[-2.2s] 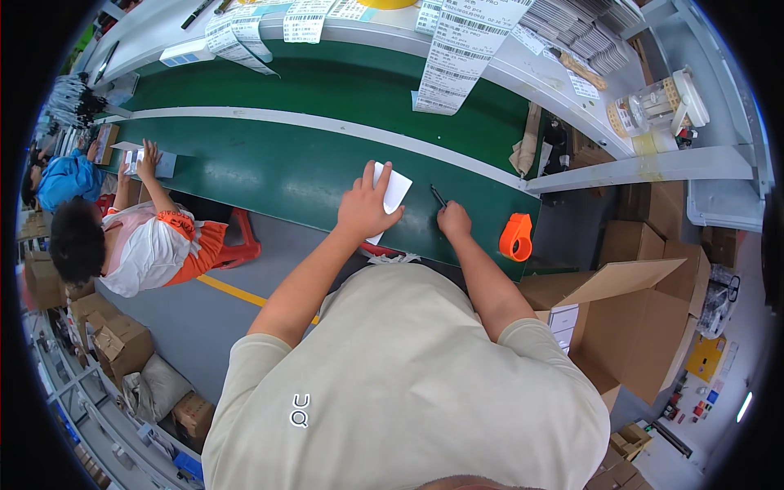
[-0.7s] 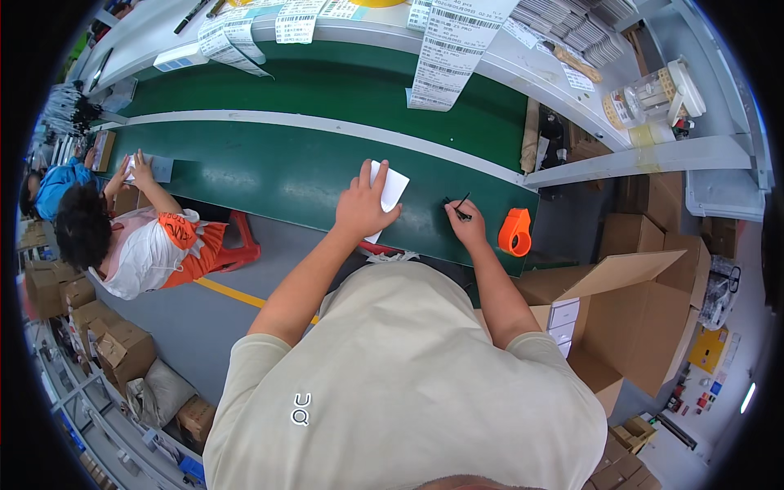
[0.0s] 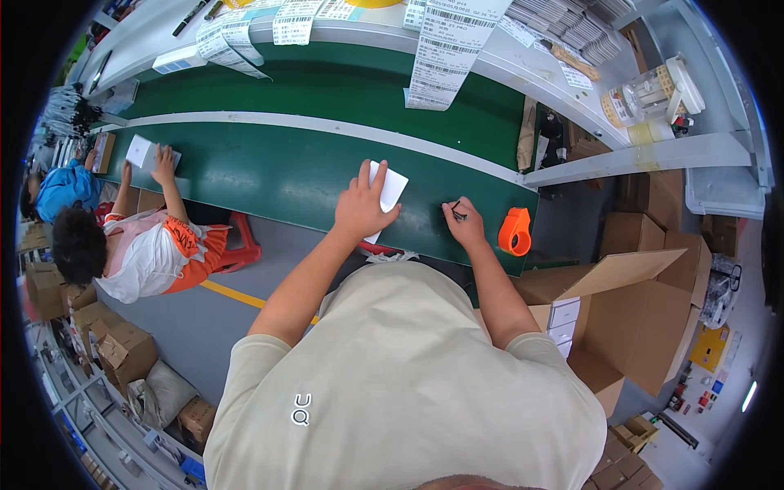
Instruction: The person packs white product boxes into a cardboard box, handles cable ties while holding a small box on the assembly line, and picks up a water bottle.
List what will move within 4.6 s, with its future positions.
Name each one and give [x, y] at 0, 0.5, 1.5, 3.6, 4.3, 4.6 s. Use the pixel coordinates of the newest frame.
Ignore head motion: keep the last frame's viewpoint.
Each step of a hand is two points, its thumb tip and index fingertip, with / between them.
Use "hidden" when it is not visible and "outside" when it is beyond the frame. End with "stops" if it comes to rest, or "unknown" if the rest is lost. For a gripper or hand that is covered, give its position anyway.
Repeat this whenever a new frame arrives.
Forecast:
right hand: [446, 206]/[450, 209] [452, 201]/[454, 204] [453, 201]/[457, 206] [462, 201]/[465, 213] [468, 203]/[466, 206] [471, 203]/[469, 205]

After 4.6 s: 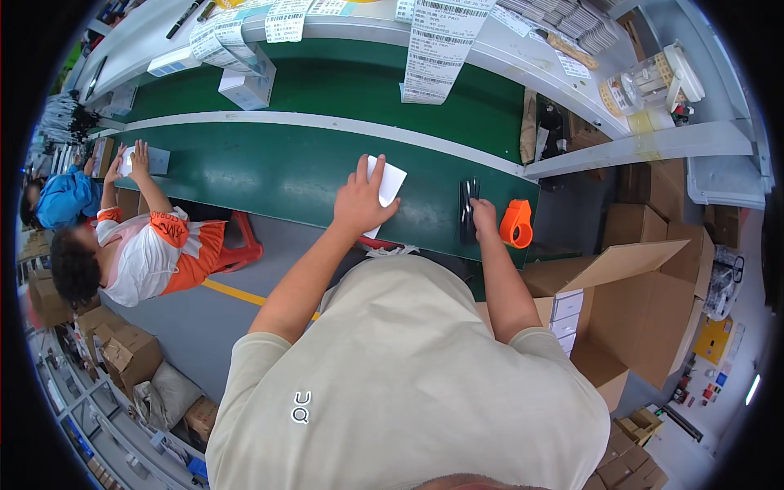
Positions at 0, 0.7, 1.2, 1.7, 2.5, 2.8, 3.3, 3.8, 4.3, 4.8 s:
white product box: [247, 83] [247, 83] [247, 83] [256, 85] [331, 200] [330, 200] [347, 206] [359, 205] [360, 207] [366, 202]
right hand: [471, 198]/[469, 200] [473, 199]/[472, 199] [472, 224]/[469, 223] [427, 264]/[426, 263] [401, 205]/[406, 192] [410, 207]/[418, 186] [411, 165]/[418, 144] [405, 155]/[409, 146] stops

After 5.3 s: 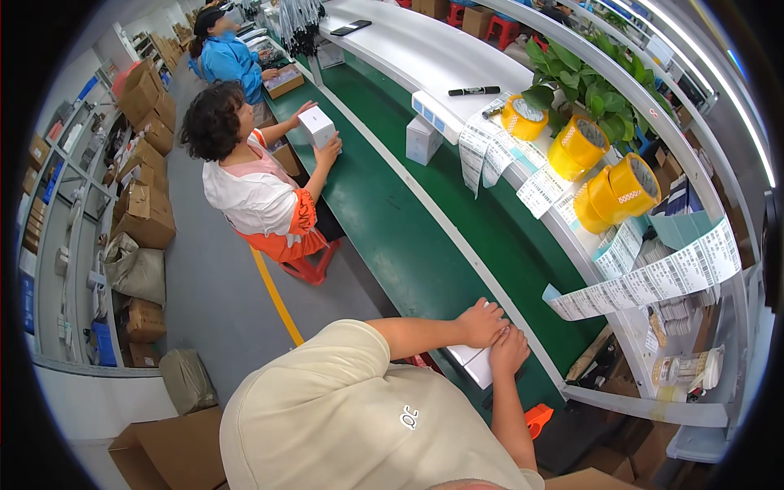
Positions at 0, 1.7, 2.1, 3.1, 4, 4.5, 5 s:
white product box: [469, 345] [470, 323] stops
clear water bottle with white lid: [688, 371] outside outside outside outside hidden hidden
left hand: [501, 333]/[501, 325] [296, 350]/[302, 342] [347, 384]/[353, 375] outside outside unknown
right hand: [508, 331]/[511, 328] outside outside outside outside unknown

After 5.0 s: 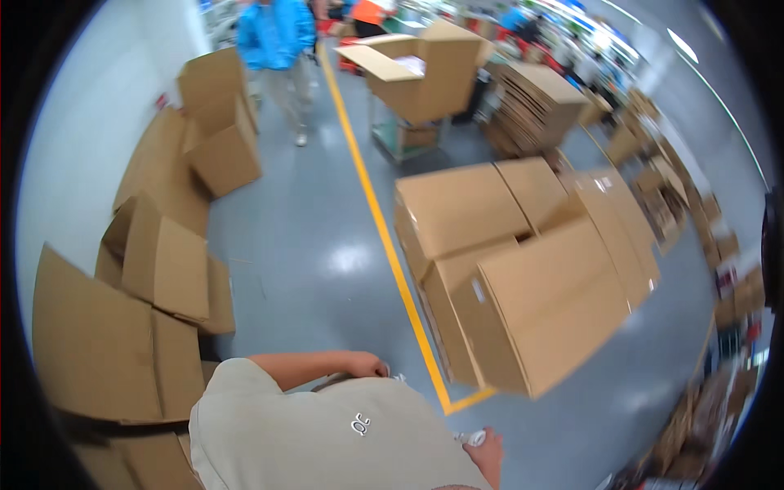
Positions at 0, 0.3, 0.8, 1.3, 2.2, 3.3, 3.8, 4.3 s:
clear water bottle with white lid: [470, 439] [436, 241] [401, 152] [350, 35] [340, 14] [411, 24] [406, 14] [406, 14]
left hand: [386, 385]/[386, 383] [393, 326]/[390, 330] [396, 222]/[398, 228] [366, 136]/[365, 141] [321, 76]/[321, 79] [350, 41]/[350, 44] [370, 43]/[369, 46] [378, 39]/[378, 43]
right hand: [466, 447]/[487, 432] [449, 275]/[460, 245] [411, 174]/[405, 159] [362, 60]/[366, 48] [349, 29]/[353, 29] [418, 33]/[426, 31] [370, 21]/[370, 23] [383, 18]/[384, 21]

